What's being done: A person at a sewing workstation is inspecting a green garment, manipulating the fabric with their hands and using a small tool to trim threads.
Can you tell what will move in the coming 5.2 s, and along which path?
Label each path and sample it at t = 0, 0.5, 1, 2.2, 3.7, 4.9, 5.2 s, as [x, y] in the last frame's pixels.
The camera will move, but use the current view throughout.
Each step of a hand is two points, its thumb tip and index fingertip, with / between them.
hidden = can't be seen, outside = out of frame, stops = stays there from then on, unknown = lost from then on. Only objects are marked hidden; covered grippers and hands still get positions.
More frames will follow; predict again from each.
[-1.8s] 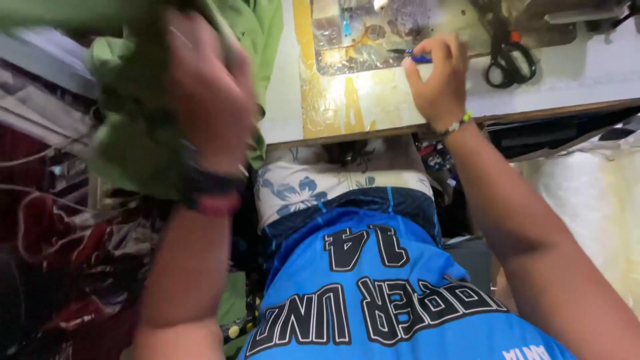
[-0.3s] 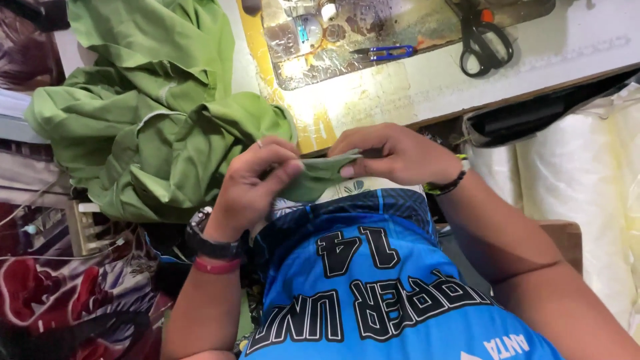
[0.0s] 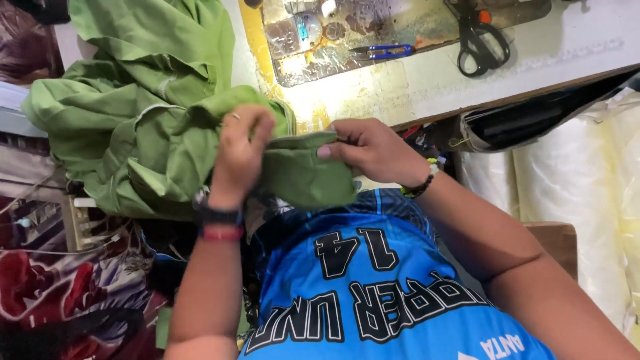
green garment: [165, 120] [158, 112] [151, 103] [141, 108] [142, 100] stops
blue thread snips: [384, 51] [384, 51] [384, 51] [384, 51] [347, 97] [384, 53] [387, 48]
left hand: [271, 120]/[271, 120] [345, 155]/[316, 137] [289, 134]/[286, 123] [317, 110]/[304, 88] [321, 105]/[317, 94] [322, 138]/[311, 128] [310, 128]/[298, 123]
right hand: [325, 150]/[324, 156] [321, 126]/[343, 126] [317, 145]/[323, 135] [341, 82]/[341, 87] [346, 101]/[345, 111] [371, 62]/[387, 56] [308, 143]/[303, 112]

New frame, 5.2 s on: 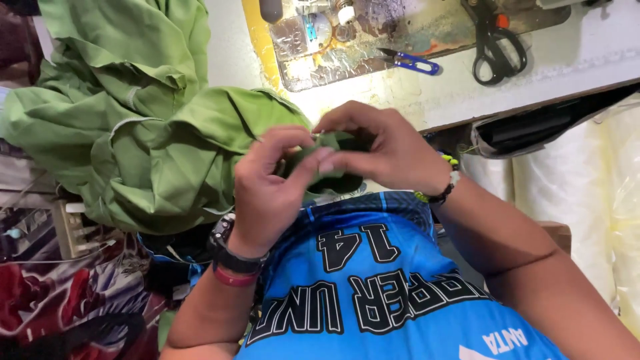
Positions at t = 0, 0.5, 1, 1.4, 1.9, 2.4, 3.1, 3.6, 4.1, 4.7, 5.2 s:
green garment: [150, 125] [145, 130] [146, 130] [139, 134] [143, 131] [143, 129] [139, 131] stops
left hand: [328, 152]/[315, 148] [318, 159]/[310, 157] [316, 151]/[310, 144] [300, 133]/[310, 128] [315, 145]/[317, 139] [311, 150]/[314, 148] [315, 150]/[309, 144] [320, 150]/[316, 145] [323, 150]/[321, 145] [327, 156]/[331, 159] [326, 156]/[328, 160]
right hand: [325, 168]/[319, 132] [328, 159]/[336, 154] [330, 149]/[335, 143] [335, 141]/[338, 138] [332, 147]/[335, 145] [328, 150]/[324, 146] [329, 141]/[321, 140] [328, 144]/[328, 133] [346, 115]/[332, 117] [341, 126]/[335, 135] [342, 140]/[337, 136]

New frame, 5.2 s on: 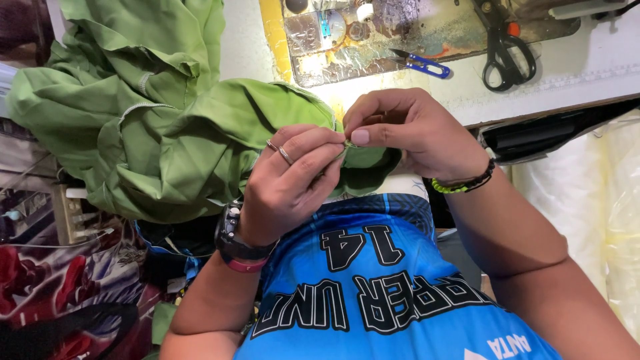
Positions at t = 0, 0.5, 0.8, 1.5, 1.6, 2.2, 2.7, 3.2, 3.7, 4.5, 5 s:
left hand: [343, 147]/[345, 151] [337, 145]/[338, 141] [332, 137]/[332, 132] [342, 145]/[339, 136] [350, 151]/[339, 143] [338, 166]/[348, 160] [334, 165]/[344, 155] [334, 170]/[338, 151] [347, 157]/[350, 152] [349, 160]/[350, 150] [351, 166]/[350, 154]
right hand: [356, 135]/[350, 131] [353, 121]/[347, 134] [351, 133]/[348, 129] [354, 127]/[350, 123] [357, 135]/[355, 126] [371, 154]/[372, 149] [364, 156]/[359, 155] [361, 156]/[360, 142] [376, 156]/[365, 143] [370, 154]/[367, 146] [366, 159]/[364, 150]

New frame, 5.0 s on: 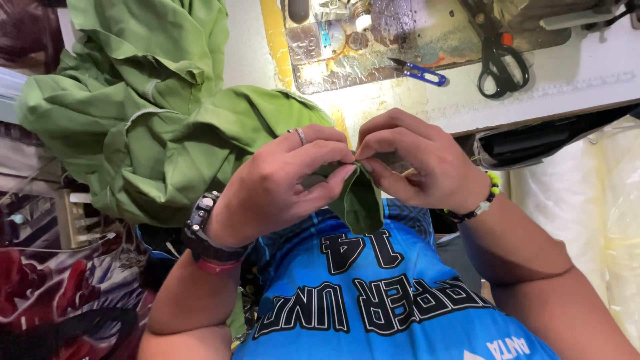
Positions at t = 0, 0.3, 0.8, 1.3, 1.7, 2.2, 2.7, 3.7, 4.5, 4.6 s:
green garment: [164, 119] [154, 110] [152, 123] [154, 119] [154, 122] [155, 122] [156, 120] [158, 121] stops
left hand: [351, 167]/[350, 155] [345, 175]/[350, 161] [346, 157]/[348, 150] [352, 154]/[350, 141] [360, 163]/[347, 142] [351, 159]/[346, 147] [355, 172]/[349, 157] [341, 177]/[342, 163] [335, 188]/[347, 180] [334, 190]/[347, 180]
right hand: [366, 161]/[364, 153] [365, 165]/[359, 156] [367, 150]/[364, 145] [361, 139]/[364, 137] [362, 139]/[362, 136] [361, 150]/[360, 146] [358, 163]/[358, 152] [364, 171]/[369, 158] [365, 182]/[356, 171] [359, 183]/[358, 173]

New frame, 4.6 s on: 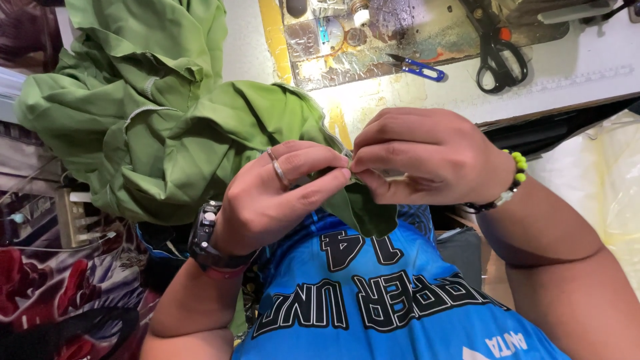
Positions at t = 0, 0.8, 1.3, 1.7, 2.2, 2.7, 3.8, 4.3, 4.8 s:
green garment: [162, 116] [162, 118] [164, 117] [154, 115] [154, 129] [140, 111] [178, 101] [182, 102] [185, 101]
left hand: [332, 184]/[345, 174] [341, 174]/[339, 165] [342, 166]/[341, 159] [333, 180]/[336, 169] [264, 209]/[269, 205] [271, 82]/[257, 89] [317, 57]/[316, 56] [324, 56]/[313, 55] [313, 47]/[313, 48]
right hand: [357, 177]/[356, 167] [351, 172]/[352, 165] [351, 183]/[347, 163] [348, 177]/[338, 172] [273, 201]/[262, 198] [275, 102]/[271, 97] [329, 79]/[331, 72] [335, 102]/[331, 77] [336, 104]/[332, 78]

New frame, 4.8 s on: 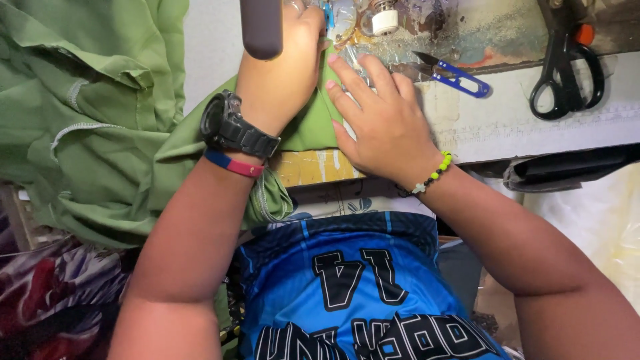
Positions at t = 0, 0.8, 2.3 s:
left hand: [308, 37]/[309, 40] [319, 69]/[319, 53] [310, 16]/[312, 6]
right hand: [336, 122]/[332, 87] [331, 119]/[333, 89] [315, 86]/[323, 49]

